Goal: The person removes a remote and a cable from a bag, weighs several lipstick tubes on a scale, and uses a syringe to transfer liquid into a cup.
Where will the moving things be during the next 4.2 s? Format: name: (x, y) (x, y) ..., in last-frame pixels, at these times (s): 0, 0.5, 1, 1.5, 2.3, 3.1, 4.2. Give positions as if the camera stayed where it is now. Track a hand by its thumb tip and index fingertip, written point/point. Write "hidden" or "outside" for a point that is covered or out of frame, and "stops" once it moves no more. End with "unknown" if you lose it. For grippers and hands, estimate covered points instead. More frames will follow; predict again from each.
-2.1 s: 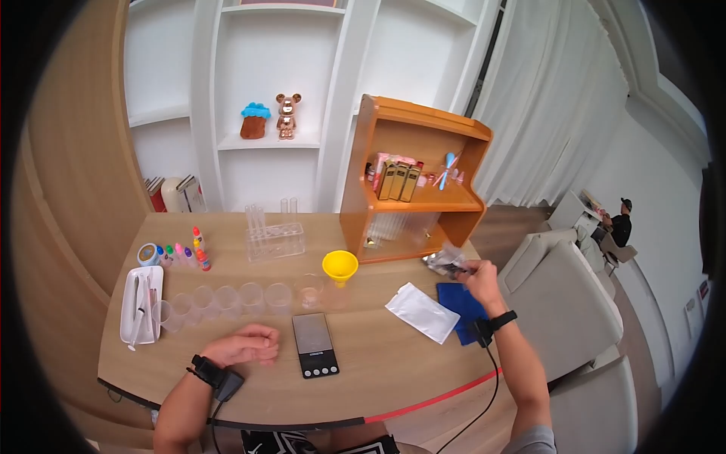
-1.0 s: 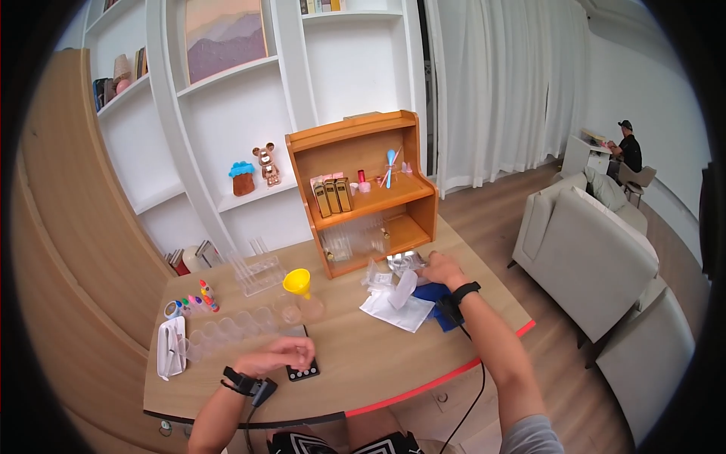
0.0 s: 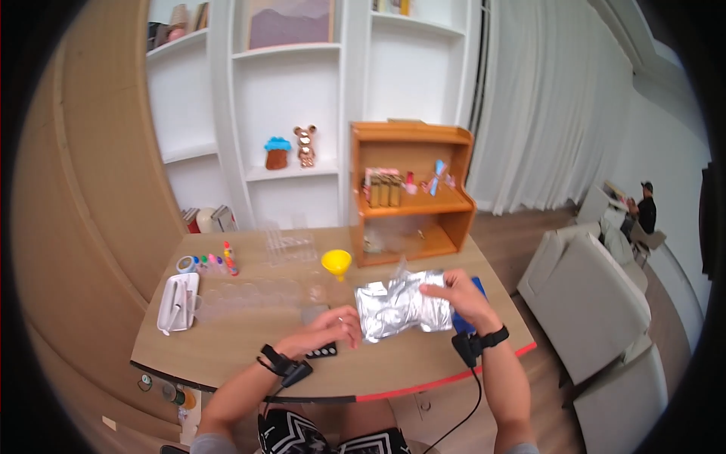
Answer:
silver foil bag: (403, 305) (333, 305) (349, 319) (318, 341) (300, 356) stops
coiled white cable: (429, 276) (389, 298) (341, 322) (322, 338) (291, 363) stops
left hand: (351, 326)/(360, 324) (303, 308)/(312, 306) (292, 308)/(284, 299) (304, 328)/(313, 343) (314, 338)/(312, 347) (315, 339)/(311, 348) (314, 333)/(309, 341)
right hand: (422, 289)/(421, 294) (366, 293)/(360, 298) (356, 296)/(368, 305) (331, 321)/(342, 330) (314, 335)/(321, 344) (314, 342)/(321, 344) (321, 343)/(325, 350)

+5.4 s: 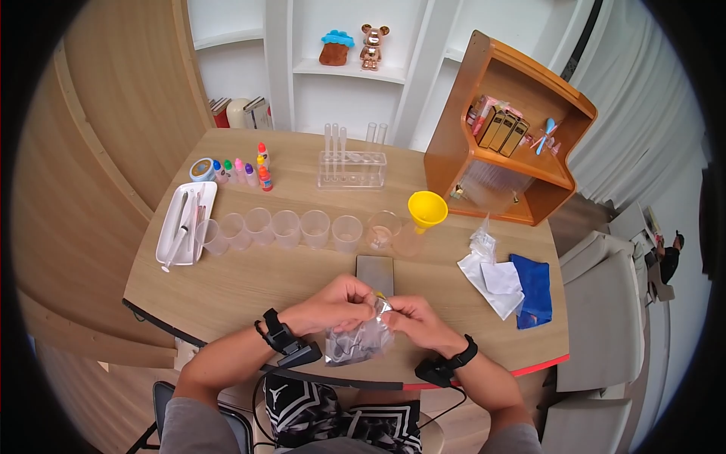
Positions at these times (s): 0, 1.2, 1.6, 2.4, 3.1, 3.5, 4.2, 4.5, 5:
silver foil bag: (358, 336) (385, 267) (389, 279) (391, 274) (393, 283) (394, 284) (393, 277) (390, 273) (395, 282)
small packet with white label: hidden hidden hidden (481, 258) (497, 234) (492, 238) stops
coiled white cable: (353, 343) (378, 270) (378, 279) (381, 275) (382, 281) (383, 284) (383, 281) (381, 275) (389, 287)
left hand: (374, 313)/(365, 321) (363, 269)/(380, 255) (371, 286)/(387, 283) (368, 277)/(384, 287) (371, 281)/(387, 292) (371, 280)/(388, 292) (371, 280)/(387, 286) (369, 278)/(386, 284) (376, 293)/(389, 301)
right hand: (382, 316)/(373, 324) (427, 268)/(428, 248) (422, 281)/(415, 268) (482, 244)/(487, 259) (504, 244)/(506, 244) (499, 243)/(500, 235) (450, 273)/(447, 261) (445, 271)/(442, 265) (425, 287)/(417, 279)

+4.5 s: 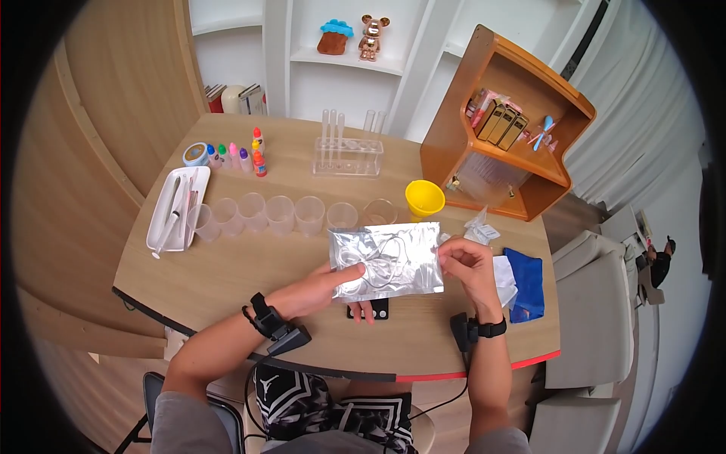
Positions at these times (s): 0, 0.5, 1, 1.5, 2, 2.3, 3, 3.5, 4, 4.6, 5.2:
silver foil bag: (386, 261) (391, 270) (392, 272) (390, 264) (390, 265) (390, 264) (415, 290) (494, 263) stops
coiled white cable: (377, 263) (384, 276) (387, 275) (396, 270) (423, 261) (450, 253) (511, 256) (528, 257) (492, 269) (440, 270) (422, 292)
thin black cord loop: hidden hidden hidden (459, 261) (472, 259) (484, 252) (544, 251) (561, 258) (524, 243) (487, 248) (465, 275)
left hand: (364, 265)/(381, 273) (371, 281)/(384, 290) (372, 278)/(389, 288) (367, 267)/(386, 273) (366, 267)/(384, 277) (366, 265)/(383, 277) (389, 291)/(393, 296) (490, 269)/(474, 265) (466, 278)/(468, 259) (431, 265)/(436, 271) (428, 256)/(430, 267)
right hand: (440, 261)/(438, 256) (421, 277)/(412, 269) (427, 273)/(422, 277) (475, 245)/(469, 257) (498, 238)/(495, 251) (505, 235)/(501, 248) (557, 242)/(555, 252) (569, 253)/(568, 261) (541, 234)/(538, 244) (498, 230)/(490, 244) (469, 241)/(464, 257)

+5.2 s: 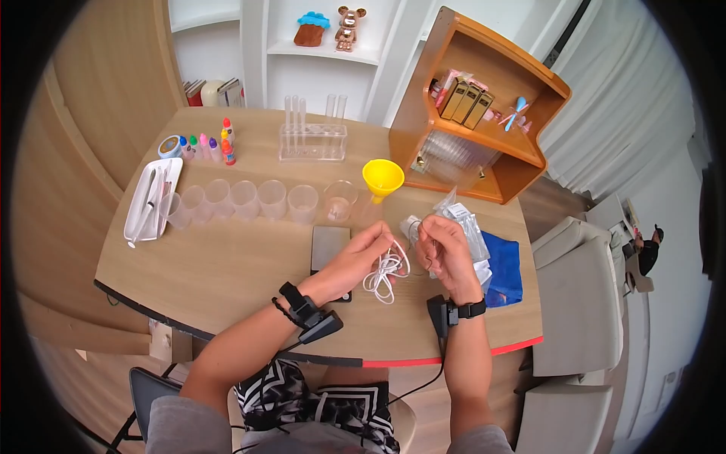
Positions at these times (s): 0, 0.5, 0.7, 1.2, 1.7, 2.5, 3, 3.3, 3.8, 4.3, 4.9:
coiled white cable: (386, 274) (386, 265) (385, 265) (440, 240) (453, 236) stops
thin black cord loop: (429, 254) (425, 255) (415, 248) (469, 228) (491, 224) hidden hidden hidden hidden hidden hidden
left hand: (389, 236)/(391, 247) (385, 232)/(389, 242) (383, 228)/(390, 236) (391, 240)/(395, 240) (394, 253)/(394, 249) (394, 255)/(394, 252) (401, 276)/(397, 274) (346, 283)/(336, 285) (294, 279)/(304, 288) (293, 279)/(310, 285) (292, 278)/(310, 282)
right hand: (431, 220)/(427, 236) (436, 223)/(430, 241) (400, 247)/(397, 252) (473, 211)/(463, 223) (499, 214)/(492, 215) (455, 226)/(458, 214) (471, 221)/(471, 217) (468, 207)/(476, 195) (451, 93)/(478, 68) (448, 86)/(468, 73) (452, 84)/(471, 80)

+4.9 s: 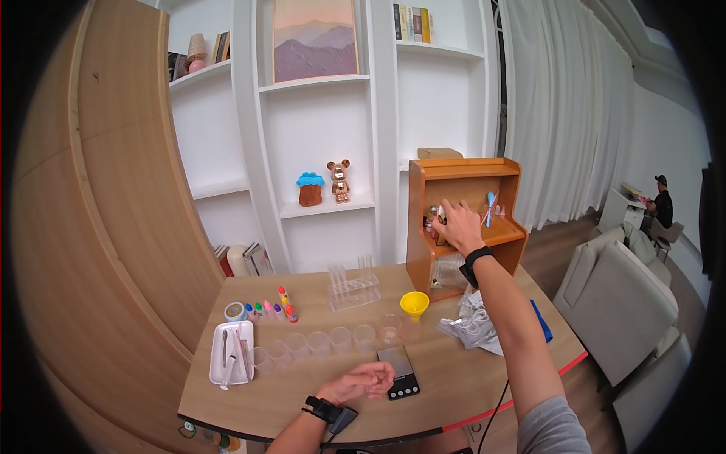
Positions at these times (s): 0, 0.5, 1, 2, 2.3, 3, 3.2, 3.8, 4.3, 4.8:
gold lipstick box: hidden (468, 223) (471, 255) (473, 306) (424, 348) (394, 360) (396, 360) (392, 356) (428, 328) (463, 297)
gold lipstick box: (440, 227) (455, 224) (435, 307) stops
gold lipstick box: hidden (462, 224) (441, 301) (448, 309) stops
bunch of pink boxes: (438, 215) (460, 210) (443, 291) stops
left hand: (377, 379)/(388, 381) (377, 376)/(387, 378) (377, 375)/(387, 377) (378, 367)/(382, 366) (394, 370)/(404, 356) (386, 359)/(395, 357) (387, 359)/(396, 355) (381, 355)/(391, 350) (384, 363)/(394, 345) (381, 364)/(393, 358)
right hand: (435, 219)/(446, 209) (457, 211)/(468, 206) (433, 301)/(439, 287) (468, 307)/(473, 291) (430, 343)/(423, 332) (415, 358)/(403, 352) (416, 359)/(403, 352) (405, 368)/(398, 352) (433, 339)/(422, 328) (466, 305)/(466, 305)

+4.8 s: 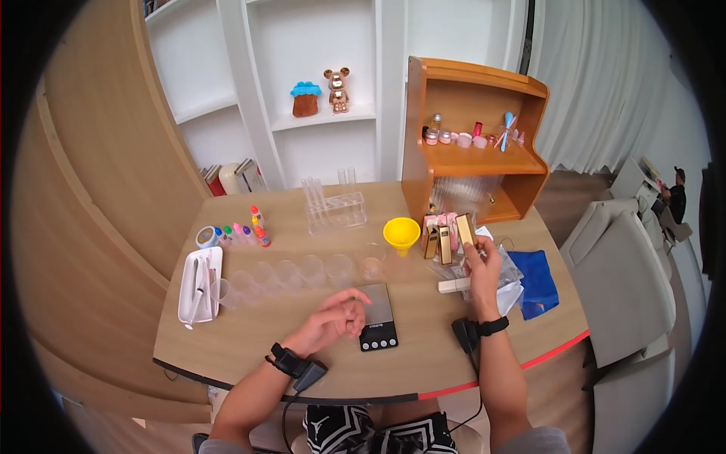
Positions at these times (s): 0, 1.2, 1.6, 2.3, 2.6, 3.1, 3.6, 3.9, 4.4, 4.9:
gold lipstick box: (465, 233) hidden hidden (459, 264) (459, 264) (459, 264) (459, 264) (459, 264) (459, 264) hidden
gold lipstick box: (431, 243) (429, 242) (432, 247) (483, 224) (481, 222) (482, 243) (477, 252) stops
right hand: (467, 244)/(468, 243) (428, 245)/(436, 229) (434, 252)/(445, 236) (494, 237)/(485, 227) (497, 234)/(494, 228) (506, 235)/(504, 235) (521, 237)/(522, 228) (514, 238)/(513, 230) (467, 246)/(472, 237) (444, 249)/(459, 224)

